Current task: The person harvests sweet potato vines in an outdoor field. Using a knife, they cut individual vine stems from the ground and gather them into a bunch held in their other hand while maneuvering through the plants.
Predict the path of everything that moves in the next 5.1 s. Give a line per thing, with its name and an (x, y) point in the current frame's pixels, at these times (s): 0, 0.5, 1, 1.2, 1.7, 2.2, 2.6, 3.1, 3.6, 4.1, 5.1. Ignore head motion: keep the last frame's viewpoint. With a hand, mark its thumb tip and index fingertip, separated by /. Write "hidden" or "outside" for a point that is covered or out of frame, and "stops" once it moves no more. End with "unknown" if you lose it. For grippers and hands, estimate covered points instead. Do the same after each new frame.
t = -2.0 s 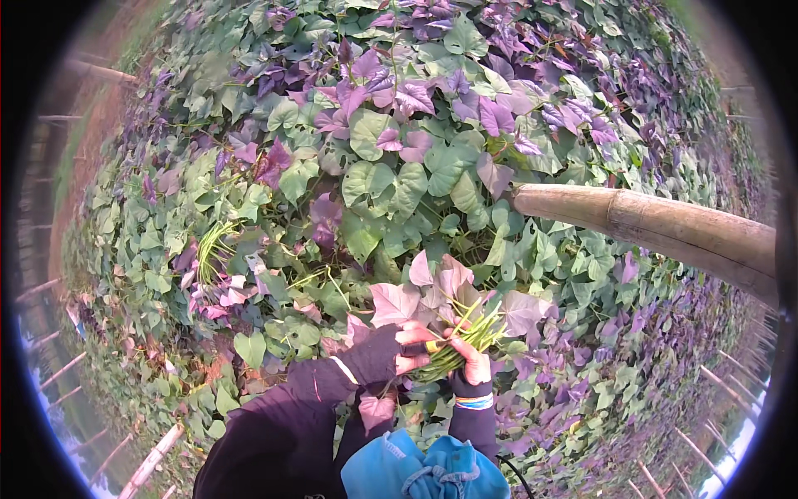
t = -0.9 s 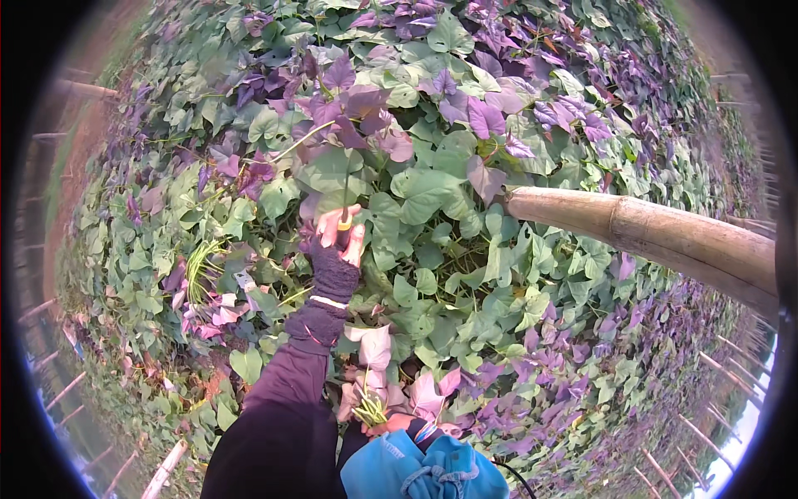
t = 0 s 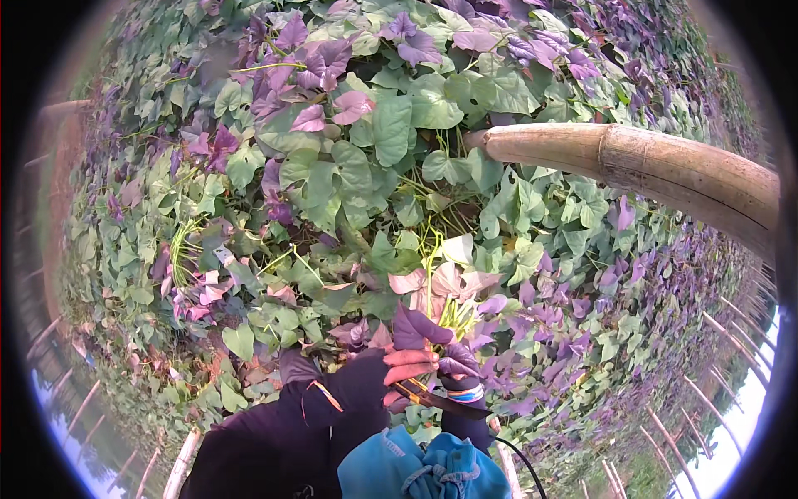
knife with dark handle and yellow collar: (415, 390) (400, 256) (323, 247) (353, 284) (355, 99) (291, 192) (329, 4) (317, 391) (366, 302) (317, 280) (259, 74)
bunch of cut sweet potato vines: (443, 318) (455, 362) (411, 329) (415, 322) (358, 382) (368, 345) (374, 349) (382, 313) (426, 381) (389, 346) (328, 354)
left hand: (398, 393)/(434, 367) (385, 264)/(390, 250) (343, 275)/(330, 250) (340, 294)/(347, 262) (339, 115)/(347, 94) (300, 194)/(299, 172) (333, 44)/(329, 25) (348, 422)/(364, 408) (357, 306)/(354, 292) (341, 313)/(332, 287) (271, 84)/(268, 79)
right hand: (431, 343)/(414, 342) (442, 383)/(441, 371) (385, 370)/(388, 358) (411, 327)/(416, 306) (335, 401)/(332, 396) (349, 375)/(347, 369) (350, 379)/(350, 372) (378, 328)/(371, 326) (405, 411)/(413, 399) (353, 389)/(360, 374) (320, 392)/(316, 380)

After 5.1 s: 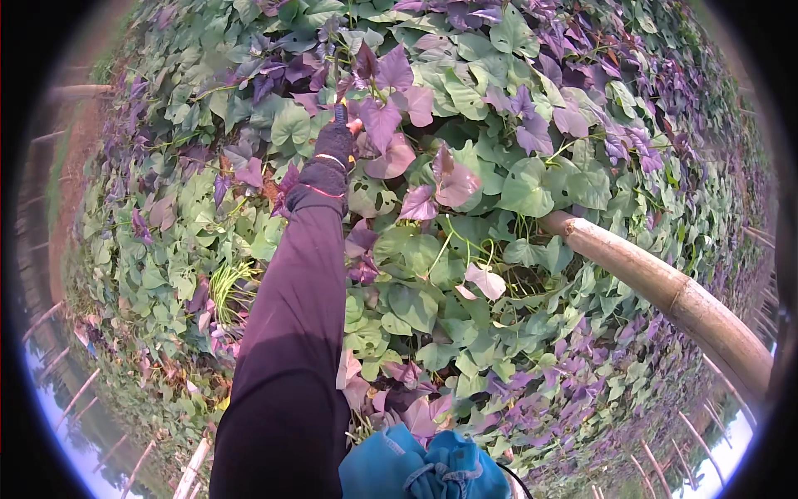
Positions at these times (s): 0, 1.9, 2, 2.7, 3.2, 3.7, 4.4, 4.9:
knife with dark handle and yellow collar: (340, 106) (403, 361) (414, 373) (299, 282) (439, 388) (419, 97) (422, 207) (440, 263)
bunch of cut sweet potato vines: (397, 405) (492, 438) (487, 434) (468, 382) (469, 370) (492, 353) (457, 336) (464, 349)
left hand: (356, 123)/(349, 113) (393, 372)/(386, 363) (417, 386)/(412, 377) (353, 304)/(331, 272) (440, 393)/(451, 367) (428, 131)/(435, 102) (406, 205)/(412, 199) (457, 291)/(446, 265)
right hand: (388, 440)/(383, 428) (489, 452)/(491, 443) (484, 451)/(488, 441) (456, 400)/(458, 390) (482, 388)/(479, 369) (500, 363)/(500, 351) (455, 348)/(452, 342) (447, 385)/(451, 375)

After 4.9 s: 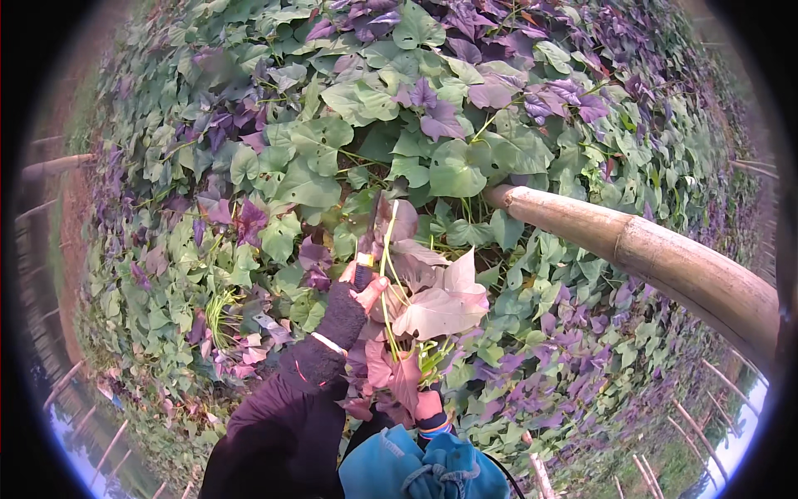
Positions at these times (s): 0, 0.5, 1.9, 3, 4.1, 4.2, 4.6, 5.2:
knife with dark handle and yellow collar: (365, 258) (461, 369) (540, 110) (416, 257) (487, 470) (473, 484) (459, 483) (457, 420)
bunch of cut sweet potato vines: (421, 337) (457, 335) (456, 375) (446, 389) (448, 475) (452, 475) (444, 490) (411, 440)
left hand: (385, 281)/(374, 259) (445, 364)/(457, 343) (520, 131)/(535, 108) (408, 265)/(406, 257) (483, 470)/(496, 468) (470, 482)/(483, 479) (455, 492)/(454, 484) (457, 417)/(464, 420)
right hand: (410, 374)/(413, 364) (455, 364)/(456, 345) (429, 400)/(433, 391) (425, 404)/(429, 393) (443, 478)/(450, 468) (444, 480)/(452, 471) (440, 498)/(451, 482) (404, 443)/(408, 437)

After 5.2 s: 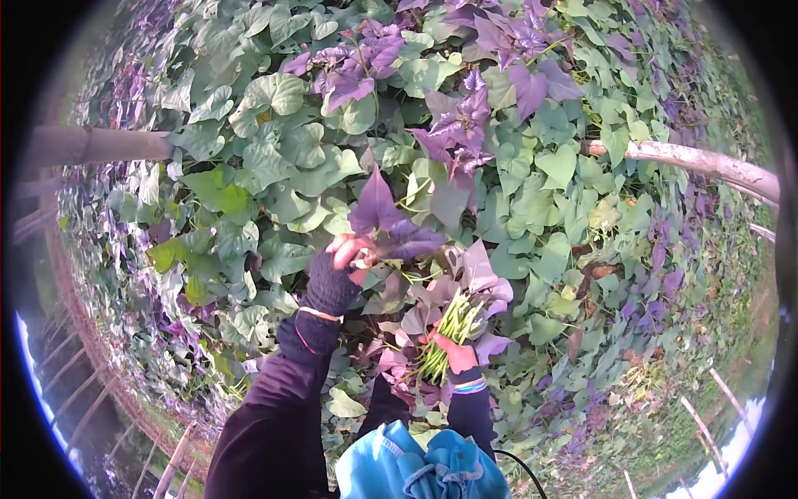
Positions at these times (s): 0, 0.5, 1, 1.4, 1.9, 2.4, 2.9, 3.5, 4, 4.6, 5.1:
knife with dark handle and yellow collar: (364, 259) (412, 286) (406, 312) (402, 271) (481, 397) (317, 327) (465, 198) (458, 405) (443, 273) (492, 255) (557, 299)
bunch of cut sweet potato vines: (443, 324) (459, 365) (460, 383) (498, 377) (454, 422) (471, 361) (468, 348) (472, 339) (497, 415) (501, 363) (558, 311)
left hand: (364, 256)/(367, 248) (400, 300)/(405, 279) (412, 322)/(405, 315) (408, 292)/(404, 256) (483, 418)/(482, 404) (319, 335)/(315, 329) (455, 212)/(460, 190) (449, 399)/(474, 380) (431, 279)/(436, 271) (503, 282)/(509, 260) (536, 302)/(570, 262)
right hand: (436, 336)/(434, 326) (438, 400)/(441, 387) (445, 416)/(442, 407) (497, 384)/(503, 369) (479, 428)/(464, 396) (459, 375)/(460, 359) (455, 362)/(457, 351) (465, 357)/(441, 358) (486, 430)/(480, 426) (472, 396)/(484, 370) (546, 326)/(550, 300)

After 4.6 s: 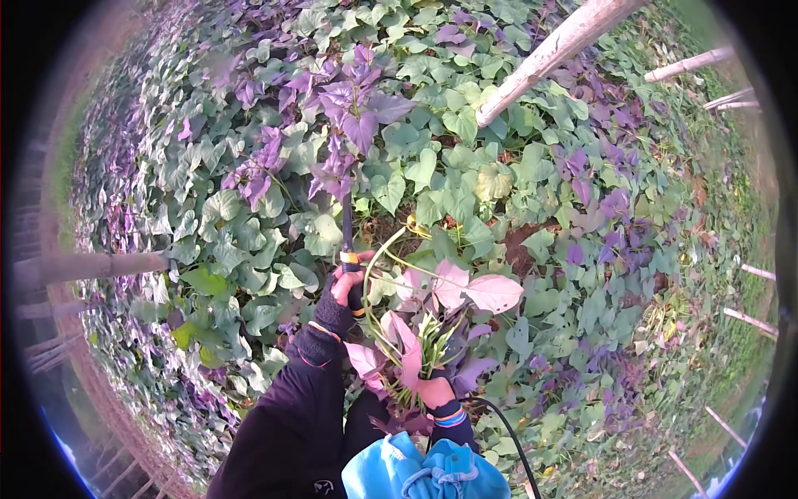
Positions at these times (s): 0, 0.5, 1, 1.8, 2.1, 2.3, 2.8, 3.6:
knife with dark handle and yellow collar: (349, 257) (358, 263) (342, 174) (351, 209) (364, 235) (326, 240) (308, 197) (329, 158)
bunch of cut sweet potato vines: (426, 343) (415, 278) (374, 247) (420, 297) (437, 331) (437, 339) (446, 301) (397, 248)
left hand: (361, 272)/(371, 256) (347, 270)/(357, 236) (342, 180)/(338, 165) (343, 228)/(341, 210) (349, 242)/(357, 232) (328, 246)/(325, 239) (319, 199)/(314, 175) (342, 168)/(335, 164)
right hand: (409, 376)/(413, 352) (401, 291)/(410, 272) (380, 260)/(387, 239) (423, 299)/(431, 279) (442, 337)/(450, 309) (450, 357)/(456, 329) (445, 310)/(454, 288) (405, 257)/(416, 243)

